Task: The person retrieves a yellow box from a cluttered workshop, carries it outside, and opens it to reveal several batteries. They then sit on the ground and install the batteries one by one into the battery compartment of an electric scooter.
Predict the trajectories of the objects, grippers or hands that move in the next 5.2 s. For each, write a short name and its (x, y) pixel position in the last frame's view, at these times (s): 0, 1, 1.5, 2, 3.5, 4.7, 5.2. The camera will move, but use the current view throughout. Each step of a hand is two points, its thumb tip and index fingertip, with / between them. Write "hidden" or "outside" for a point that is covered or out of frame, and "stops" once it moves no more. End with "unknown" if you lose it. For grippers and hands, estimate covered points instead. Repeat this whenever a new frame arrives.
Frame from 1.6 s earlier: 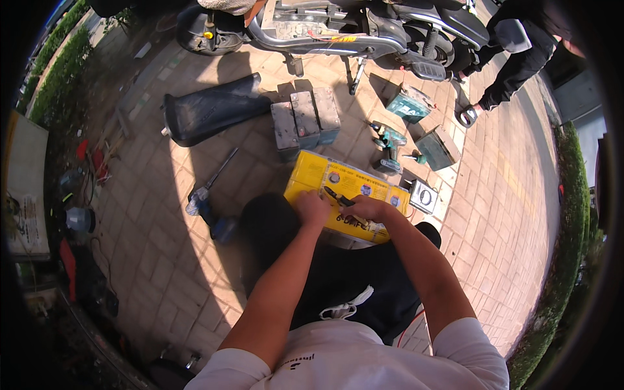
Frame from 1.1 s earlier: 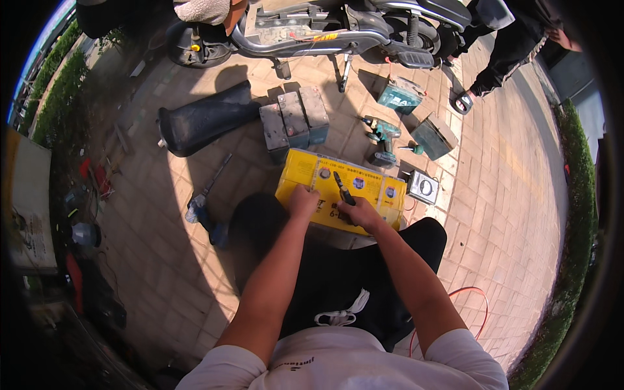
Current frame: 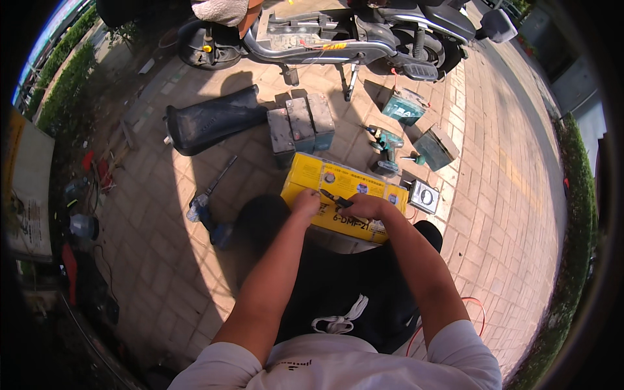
black and yellow pliers: (338, 200) (333, 198) (334, 199) (332, 202) (335, 202) (390, 221) (392, 223)
left hand: (318, 194)/(318, 194) (318, 193)/(319, 193) (318, 193)/(319, 194) (319, 193)/(319, 193) (315, 195)/(316, 196) (373, 222)/(367, 213) (376, 218)/(367, 219)
right hand: (340, 214)/(344, 211) (332, 210)/(344, 214) (337, 217)/(341, 222) (337, 218)/(343, 219) (342, 218)/(351, 211) (394, 234)/(399, 231) (393, 237)/(397, 237)

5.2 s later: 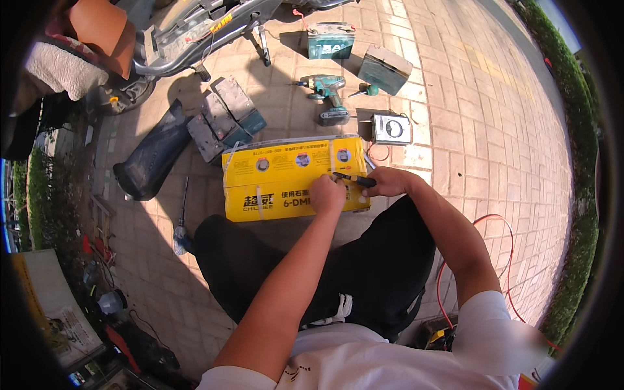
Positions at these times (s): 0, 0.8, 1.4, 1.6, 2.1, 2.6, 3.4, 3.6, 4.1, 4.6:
black and yellow pliers: (357, 179) (353, 174) (352, 177) (353, 180) (353, 184) (407, 171) (386, 166) (387, 166) (382, 156) (380, 143)
left hand: (338, 180)/(331, 183) (331, 181)/(324, 184) (337, 180)/(331, 184) (337, 181)/(331, 184) (341, 184)/(335, 187) (353, 166)/(364, 161) (354, 155)/(358, 159) (354, 154)/(356, 158) (346, 180)/(351, 145) (267, 95)/(259, 91)
right hand: (363, 196)/(370, 191) (363, 190)/(370, 182) (357, 189)/(366, 183) (359, 195)/(370, 192) (367, 196)/(373, 186) (404, 184)/(414, 182) (379, 184)/(386, 179) (384, 185)/(391, 182) (378, 175)/(384, 170) (382, 156)/(390, 156)

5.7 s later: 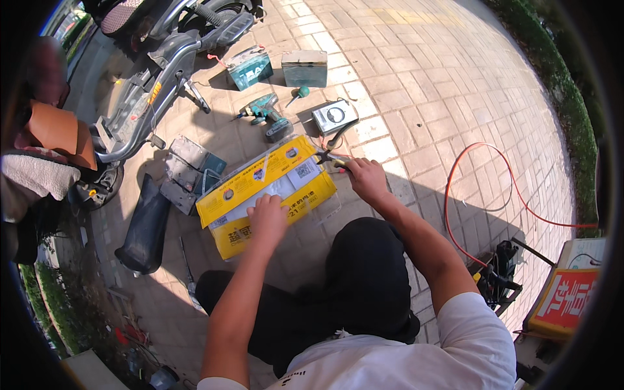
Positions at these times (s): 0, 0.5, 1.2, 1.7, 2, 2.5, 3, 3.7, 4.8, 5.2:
yellow cardboard battery box: (268, 199) (257, 206) (261, 203) (269, 205) (267, 202) (256, 193) (258, 196) (266, 199) (266, 206) (266, 206)
black and yellow pliers: (332, 155) (221, 214) (267, 96) (422, 162) stops
white foam sheet with screw packet: (278, 192) (278, 192) (278, 192) (278, 192) (278, 192) (278, 192) (278, 192) (278, 192) (259, 202) (259, 188)
left hand: (284, 210)/(277, 205) (289, 213)/(288, 204) (291, 239)/(298, 224) (301, 250)/(303, 232) (259, 211)/(248, 194) (221, 169)/(208, 173) (236, 189)/(233, 185) (204, 208)/(209, 210) (241, 186)/(225, 184) (237, 173)/(221, 170)
right hand: (348, 171)/(348, 166) (225, 203)/(220, 201) (254, 125)/(248, 120) (314, 195)/(302, 178) (276, 160)/(268, 139) (264, 154)/(258, 140) (270, 172)/(271, 165) (317, 149)/(321, 166) (281, 189)/(273, 178) (281, 180)/(255, 141)

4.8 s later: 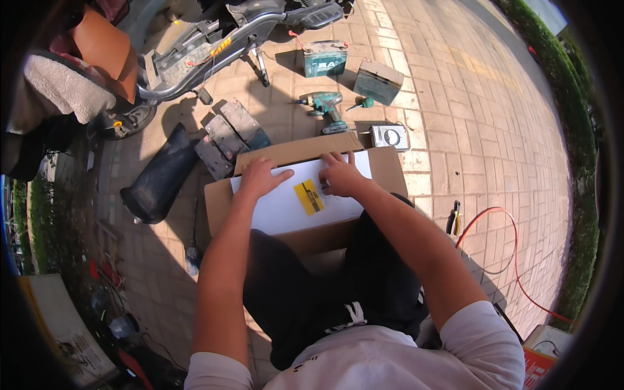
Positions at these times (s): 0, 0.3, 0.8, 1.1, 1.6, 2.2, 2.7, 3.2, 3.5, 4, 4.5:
white foam sheet with screw packet: (300, 195) (309, 183) (431, 168) (416, 178) (413, 169) stops
left hand: (290, 174)/(272, 165) (295, 162)/(277, 151) (265, 216)/(252, 189) (265, 235)/(254, 190) (269, 243)/(259, 198) (271, 246)/(258, 199) (262, 239)/(254, 193) (250, 203)/(249, 181) (247, 203)/(250, 181) (263, 197)/(254, 180) (262, 193)/(256, 181)
right hand: (328, 191)/(324, 178) (335, 184)/(323, 138) (442, 181)/(449, 173) (423, 163)/(437, 146) (322, 223)/(329, 201) (319, 222)/(330, 202) (270, 236)/(264, 239) (271, 231)/(258, 239) (275, 235)/(263, 243) (275, 233)/(267, 240) (270, 227)/(265, 236)

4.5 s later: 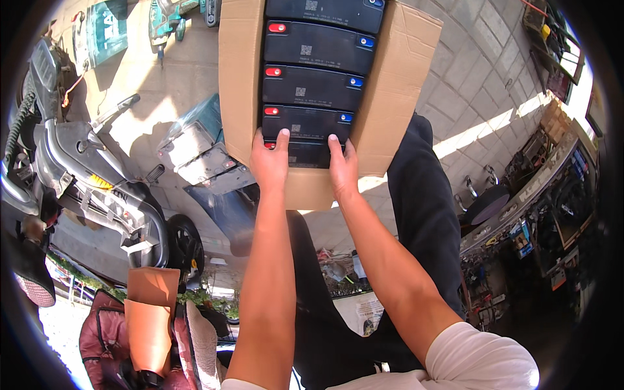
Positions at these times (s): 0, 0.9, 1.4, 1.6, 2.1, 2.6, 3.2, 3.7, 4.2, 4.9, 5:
new black and teal battery: (305, 154) (319, 148) (304, 116) (237, 192) (109, 257) (119, 232) (129, 231) (126, 227) (127, 228) (148, 217) (146, 216)
left hand: (285, 131)/(265, 128) (279, 126)/(253, 106) (283, 186)/(288, 173) (231, 207)/(239, 190) (196, 234)/(203, 213) (188, 240)/(190, 220) (184, 241)/(185, 222) (174, 240)/(182, 220) (187, 227)/(189, 213) (171, 238)/(168, 221) (170, 239)/(166, 222)
right hand: (333, 135)/(337, 134) (349, 168)/(375, 106) (353, 144)/(349, 69) (274, 229)/(251, 135) (120, 257)/(103, 233) (133, 232)/(120, 210) (138, 231)/(124, 212) (136, 231)/(122, 210) (130, 228)/(120, 212) (135, 216)/(142, 207) (133, 215)/(141, 208)

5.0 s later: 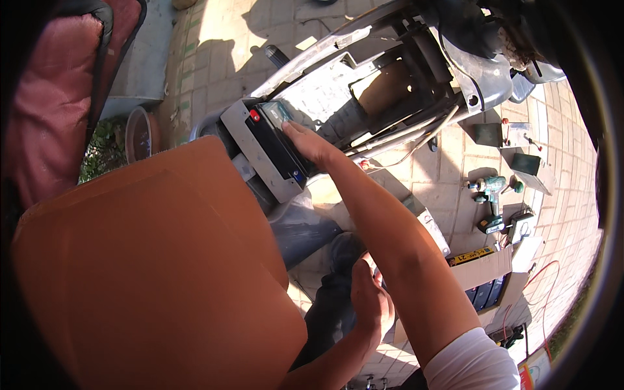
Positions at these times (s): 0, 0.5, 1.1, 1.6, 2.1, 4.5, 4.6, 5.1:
new black and teal battery: (443, 307) (443, 307) (434, 302) (429, 300) (428, 296) (335, 103) (324, 114) (295, 126)
left hand: (363, 261)/(379, 246) (375, 273)/(384, 263) (423, 301)/(421, 296) (423, 303)/(421, 300) (424, 309)/(422, 305) (413, 281)/(421, 273) (406, 281)/(414, 271) (405, 278)/(414, 268)
right hand: (286, 120)/(283, 124) (429, 287)/(421, 281) (416, 304)/(445, 302) (415, 303)/(442, 299) (416, 305)/(443, 294) (339, 122)/(375, 91) (321, 129)/(355, 100) (312, 132)/(322, 117)

